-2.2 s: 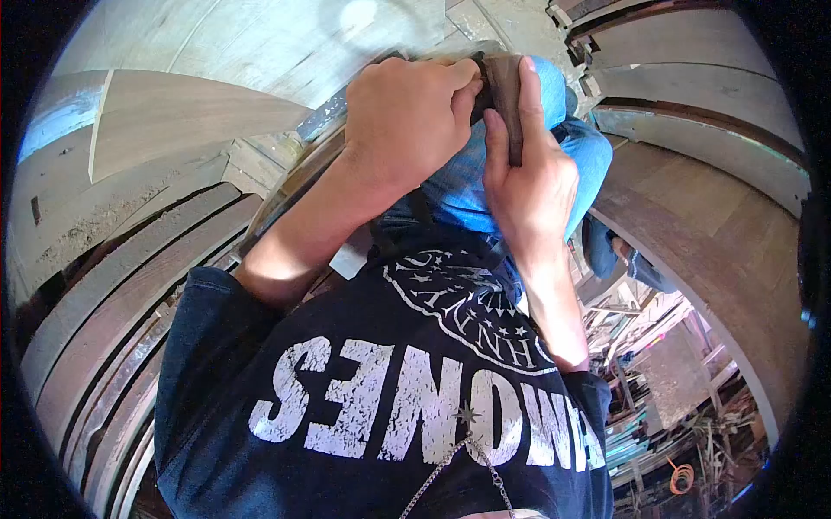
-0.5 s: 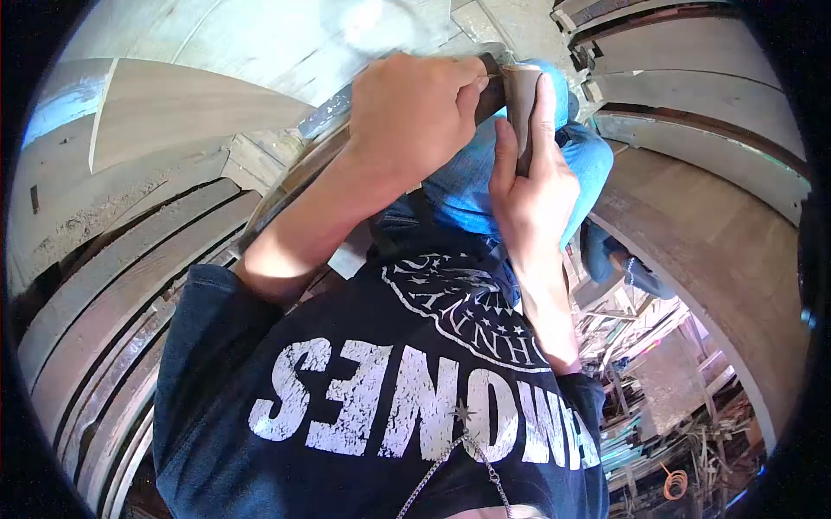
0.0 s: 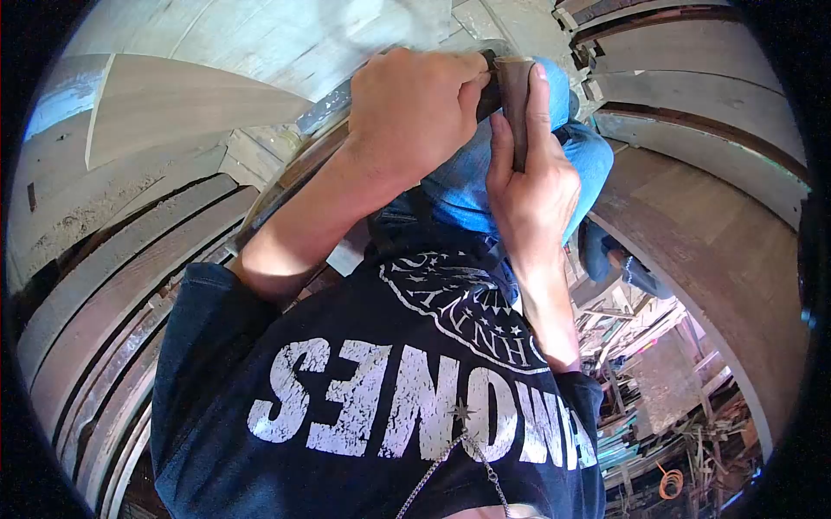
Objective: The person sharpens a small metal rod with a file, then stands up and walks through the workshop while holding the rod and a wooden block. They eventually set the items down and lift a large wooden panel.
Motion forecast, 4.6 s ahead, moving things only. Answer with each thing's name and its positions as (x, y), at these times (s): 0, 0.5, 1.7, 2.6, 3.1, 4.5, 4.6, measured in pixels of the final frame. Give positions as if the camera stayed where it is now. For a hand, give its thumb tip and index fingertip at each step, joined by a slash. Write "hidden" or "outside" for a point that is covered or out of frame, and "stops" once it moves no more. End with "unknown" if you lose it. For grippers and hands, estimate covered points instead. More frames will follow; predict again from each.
sandpaper-wrapped wooden block: (515, 106) (514, 106) (519, 98) (515, 100) (513, 98) (516, 94) (513, 87)
thin dark flat blade-like piece: (488, 93) (490, 93) (496, 84) (493, 81) stops

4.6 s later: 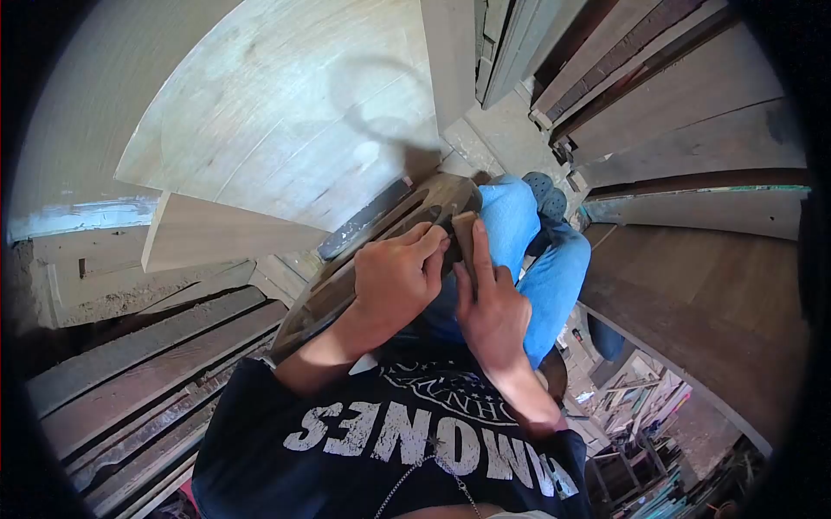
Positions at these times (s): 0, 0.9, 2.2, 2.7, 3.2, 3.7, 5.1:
sandpaper-wrapped wooden block: (465, 247) (466, 244) (552, 243) (554, 314) (629, 393) (652, 440) (649, 479)
thin dark flat blade-like piece: (448, 244) (449, 243) (458, 237) (494, 262) (641, 426) (669, 449) (663, 495)
left hand: (441, 244)/(437, 244) (441, 243)/(437, 242) (446, 246)/(443, 243) (444, 251)/(445, 246) (645, 423)/(654, 408) (695, 464)/(728, 442) outside/(700, 514)
right hand: (461, 269)/(481, 224) (463, 268)/(484, 221) (538, 255)/(578, 214) (534, 322)/(579, 288) (593, 395)/(612, 380) (628, 441)/(633, 441) (623, 476)/(651, 472)

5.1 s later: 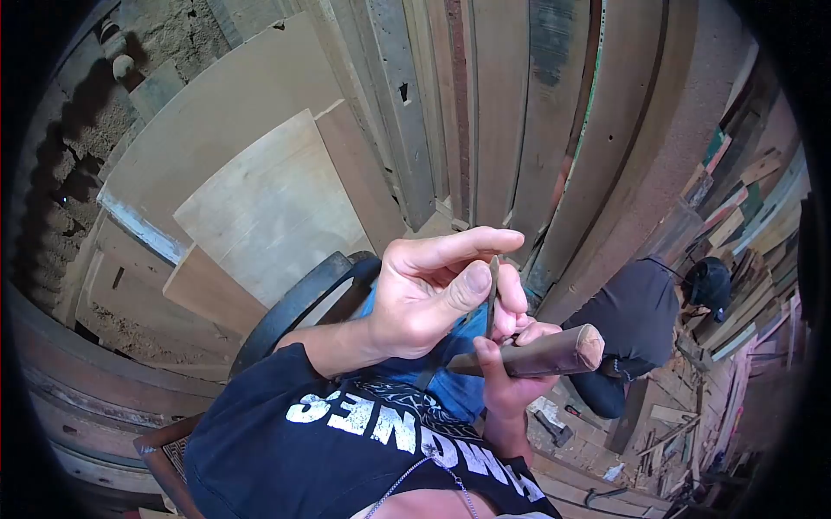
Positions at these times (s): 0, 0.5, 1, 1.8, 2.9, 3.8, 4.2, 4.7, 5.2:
thin dark flat blade-like piece: (492, 298) (485, 297) (480, 298) (478, 299) (487, 300) (490, 302) (491, 303) (488, 302) (474, 300)
left hand: (478, 278)/(518, 232) (465, 276)/(509, 233) (459, 278)/(501, 236) (461, 269)/(478, 224) (459, 279)/(466, 208) (453, 274)/(460, 211) (452, 275)/(460, 213) (449, 275)/(452, 204) (435, 260)/(440, 220)
right hand: (472, 346)/(523, 338) (472, 338)/(522, 338) (467, 340)/(519, 338) (466, 347)/(519, 341) (480, 338)/(530, 344) (485, 337)/(537, 349) (487, 334)/(535, 347) (481, 335)/(528, 343) (490, 344)/(520, 345)

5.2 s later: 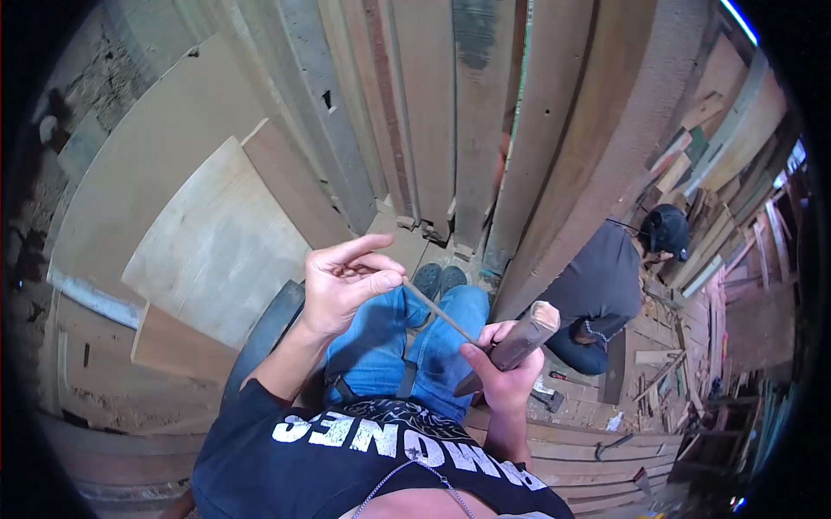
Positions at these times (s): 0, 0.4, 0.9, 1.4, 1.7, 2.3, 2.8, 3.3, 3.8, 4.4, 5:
sandpaper-wrapped wooden block: (515, 344) (486, 345) (474, 369) (465, 369) (464, 360) (434, 344) (384, 325) (326, 291) (270, 262) (279, 204) (286, 230)
thin dark flat blade-like piece: (440, 313) (414, 317) (383, 338) (376, 339) (377, 332) (385, 314) (324, 286) (301, 290) (262, 276) (261, 289) (260, 288)
left hand: (392, 282)/(388, 238) (371, 281)/(376, 258) (331, 288)/(341, 265) (322, 290)/(330, 264) (313, 282)/(329, 264) (375, 275)/(382, 294) (313, 258)/(325, 273) (292, 270)/(306, 276) (257, 262)/(270, 269) (258, 262)/(275, 279) (262, 266)/(267, 266)
right hand: (466, 350)/(496, 344) (443, 351)/(466, 348) (422, 371)/(448, 369) (418, 382)/(443, 362) (422, 371)/(451, 348) (408, 355)/(426, 344) (368, 335)/(397, 315) (319, 299)/(327, 301) (258, 275)/(280, 251) (273, 217)/(285, 205) (279, 243)/(298, 224)

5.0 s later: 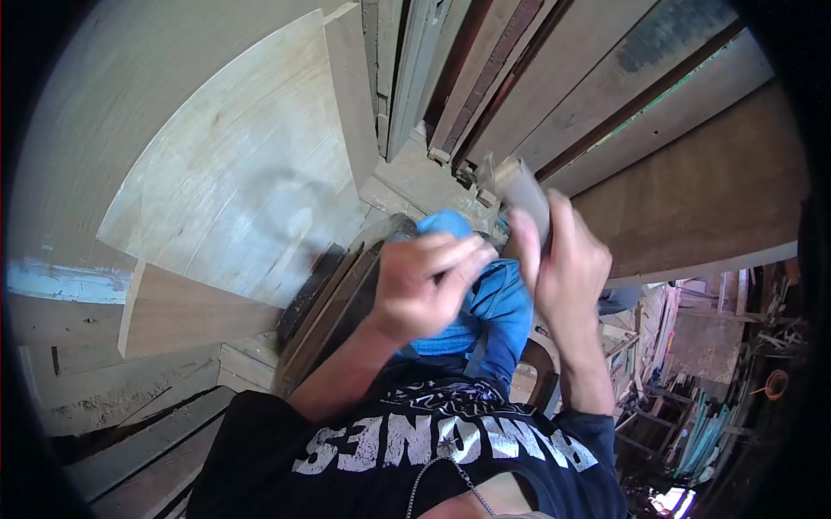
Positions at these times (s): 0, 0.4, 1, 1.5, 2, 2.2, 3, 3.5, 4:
sandpaper-wrapped wooden block: (525, 202) (552, 238) (550, 216) (495, 233) (525, 256) (507, 250) (515, 234) (522, 261) (559, 216)
thin dark flat blade-like piece: (467, 279) (475, 274) (476, 271) (465, 272) (477, 259) (471, 270) (481, 266) (473, 264) (483, 263)
left hand: (476, 246)/(481, 245) (478, 254)/(486, 237) (474, 245)/(479, 231) (459, 240)/(462, 240) (475, 253)/(478, 235) (472, 252)/(475, 242) (470, 254)/(469, 235) (472, 250)/(477, 245) (463, 243)/(464, 236)
right hand: (512, 218)/(546, 202) (535, 252)/(553, 227) (541, 229)/(554, 213) (481, 249)/(510, 222) (513, 270)/(540, 240) (490, 271)/(530, 241) (500, 252)/(534, 228) (502, 278)/(532, 248) (553, 223)/(564, 218)

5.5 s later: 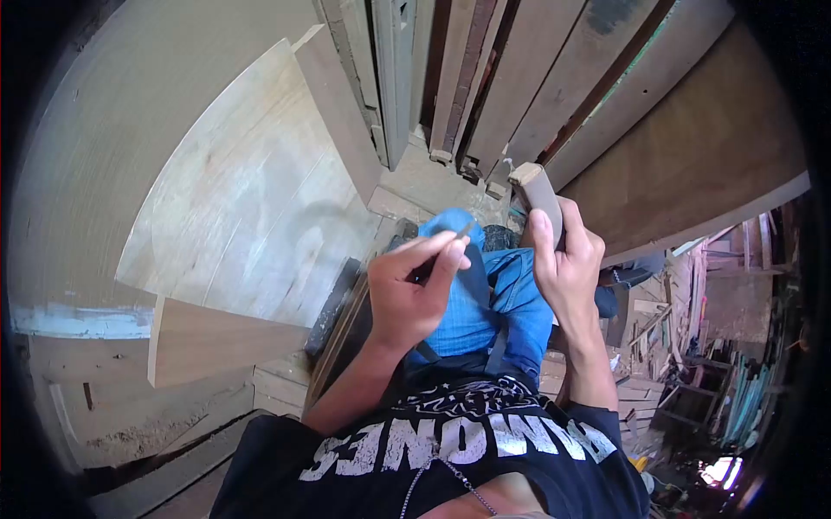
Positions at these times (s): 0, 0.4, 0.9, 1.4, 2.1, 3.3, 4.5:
sandpaper-wrapped wooden block: (540, 204) (497, 239) (500, 248) (526, 233) (527, 240) (539, 230) (553, 265)
thin dark flat blade-like piece: (473, 263) (468, 274) (472, 274) (457, 241) (456, 242) (460, 262) (487, 266)
left hand: (457, 249)/(457, 232) (462, 251)/(464, 236) (463, 255)/(463, 241) (458, 249)/(452, 232) (457, 252)/(450, 233) (450, 242)/(451, 232) (485, 260)/(485, 250)
right hand: (532, 213)/(541, 204) (485, 253)/(511, 228) (484, 263)/(511, 234) (510, 250)/(534, 222) (511, 256)/(530, 231) (530, 241)/(542, 225) (548, 273)/(559, 260)

